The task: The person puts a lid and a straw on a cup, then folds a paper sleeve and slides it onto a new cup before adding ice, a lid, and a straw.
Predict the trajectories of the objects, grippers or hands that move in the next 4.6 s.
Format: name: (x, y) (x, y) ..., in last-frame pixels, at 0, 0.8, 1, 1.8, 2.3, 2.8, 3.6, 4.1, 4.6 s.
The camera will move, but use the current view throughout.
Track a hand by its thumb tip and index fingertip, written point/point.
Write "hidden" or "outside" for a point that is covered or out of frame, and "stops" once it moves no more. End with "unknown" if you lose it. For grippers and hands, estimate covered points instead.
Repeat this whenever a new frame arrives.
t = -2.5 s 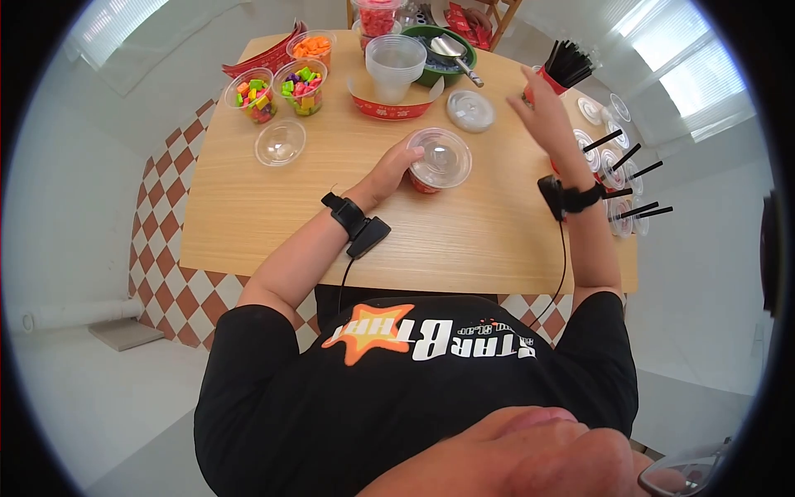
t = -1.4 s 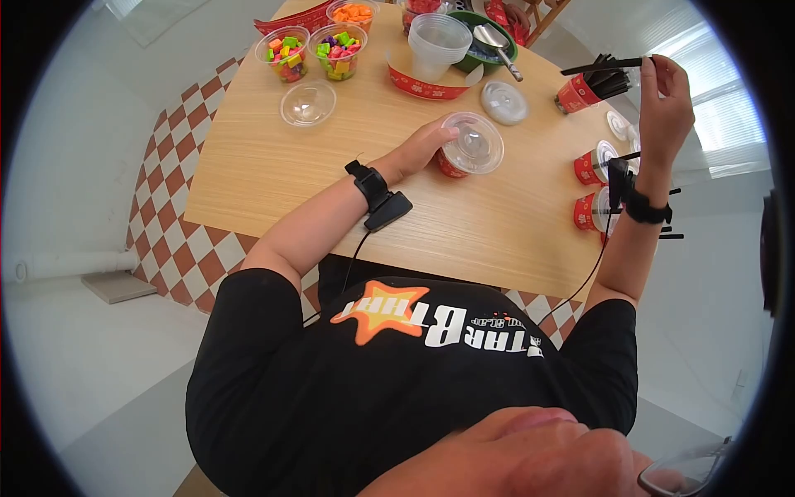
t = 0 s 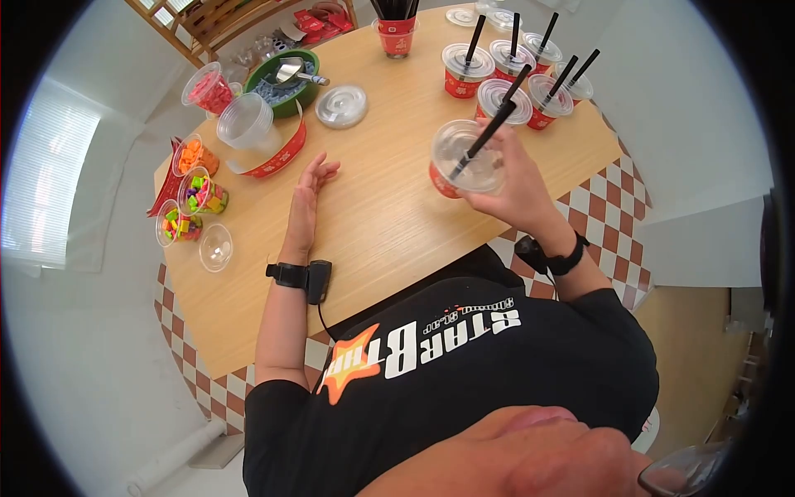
lidded plastic cup with red sleeve: (463, 162) (586, 129) stops
black straw: (483, 138) (607, 111) stops
red paper cup sleeve: (281, 157) (281, 157) (281, 157) (281, 157) (333, 163) (342, 167) (332, 173) (334, 179) (340, 181)
left hand: (296, 184)/(326, 154) (311, 177)/(336, 165) (312, 178)/(335, 166) (283, 172)/(270, 163) (334, 178)/(323, 163) (296, 178)/(296, 151) (318, 193)/(320, 166) (333, 185)/(322, 168) (340, 184)/(329, 170)
right hand: (466, 193)/(479, 124) (576, 128)/(602, 122) (582, 119)/(619, 116) (335, 171)/(339, 165) (355, 125)/(352, 112) (351, 144)/(340, 117) (344, 181)/(342, 148) (340, 185)/(343, 165) (349, 180)/(348, 159)

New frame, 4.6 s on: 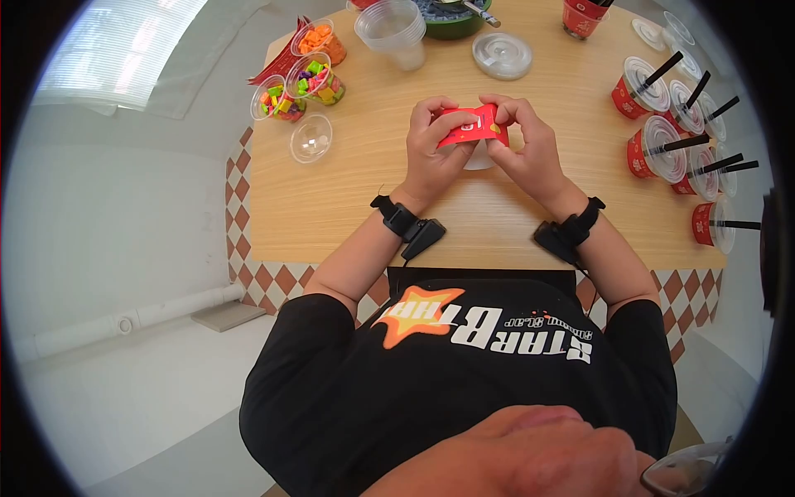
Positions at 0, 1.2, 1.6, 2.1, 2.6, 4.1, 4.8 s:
red paper cup sleeve: (473, 130) (472, 132) (470, 135) (470, 142) (472, 152) (481, 158) (479, 149)
clear plastic cup: (393, 30) (393, 30) (393, 30) (393, 30) (393, 30) (427, 76) (472, 134)
left hand: (476, 137)/(471, 117) (467, 142)/(470, 122) (461, 146)/(470, 123) (456, 133)/(468, 119) (456, 132)/(470, 128) (414, 103)/(412, 103) (488, 170)/(451, 89)
right hand: (488, 139)/(498, 118) (487, 145)/(487, 104) (483, 152)/(486, 124) (483, 141)/(480, 116) (482, 139)/(483, 127) (501, 99)/(489, 101) (499, 101)/(478, 103)

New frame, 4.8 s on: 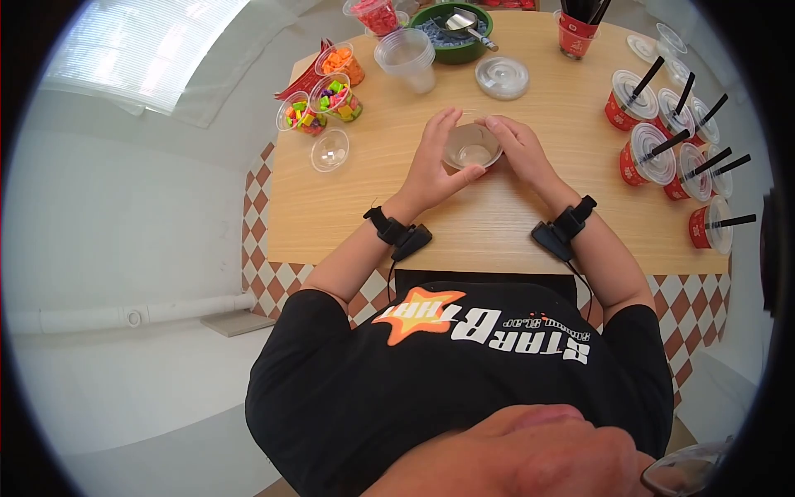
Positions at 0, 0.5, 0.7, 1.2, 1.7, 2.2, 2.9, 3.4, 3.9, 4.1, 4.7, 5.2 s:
red paper cup sleeve: (472, 157) (467, 156) (462, 163) (433, 146) (432, 145) (430, 145) (423, 140) stops
clear plastic cup: (472, 148) (472, 144) (465, 135) (459, 125) (460, 124) (458, 124) (449, 118) stops
metal ice scoop: (466, 26) (466, 26) (466, 26) (448, 21) (446, 20) (454, 22) (447, 15) (437, 17) (442, 13) (451, 17) (469, 23) (442, 23)
left hand: (483, 177)/(451, 106) (477, 179)/(454, 102) (472, 168)/(462, 108) (468, 159)/(450, 102) (469, 157)/(450, 102) (466, 155)/(452, 103) (462, 145)/(441, 96) (462, 144)/(440, 97) (459, 140)/(436, 95) (458, 136)/(431, 96) (460, 142)/(433, 95) unknown
right hand: (494, 117)/(477, 120) (498, 113)/(489, 124) (499, 96)/(500, 93) (467, 31)/(486, 26) (475, 11)/(478, 5) (482, 21)/(493, 21) (481, 14)/(491, 12) (470, 20)/(481, 22) (480, 21)/(487, 23) (503, 28)/(508, 28) (532, 38)/(533, 37) (484, 21)/(484, 22)

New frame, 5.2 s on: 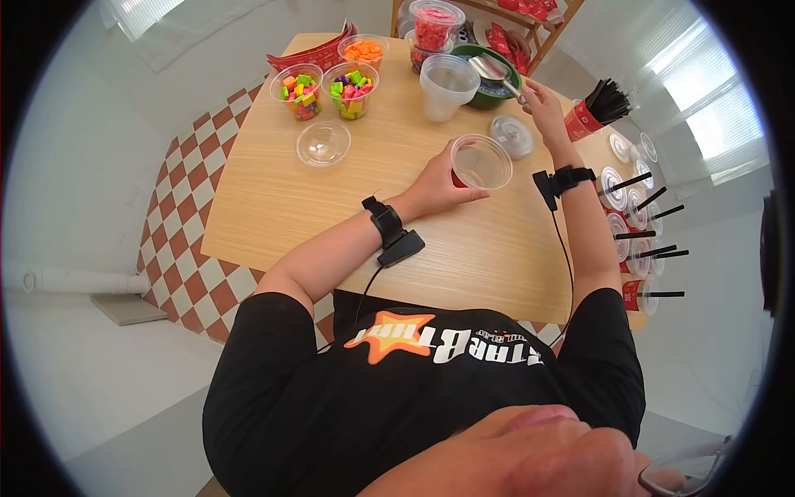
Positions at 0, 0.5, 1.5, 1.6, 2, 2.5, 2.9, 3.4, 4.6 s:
clear plastic lid: (511, 135) (509, 131) (504, 160) (486, 167) stops
right hand: (525, 87)/(521, 86) (514, 153)/(513, 145) (524, 147)/(519, 134) (511, 152)/(505, 140) (474, 179)/(473, 144) (467, 193)/(468, 147) (600, 109)/(610, 87) (603, 101)/(605, 85) (496, 176)/(519, 135)

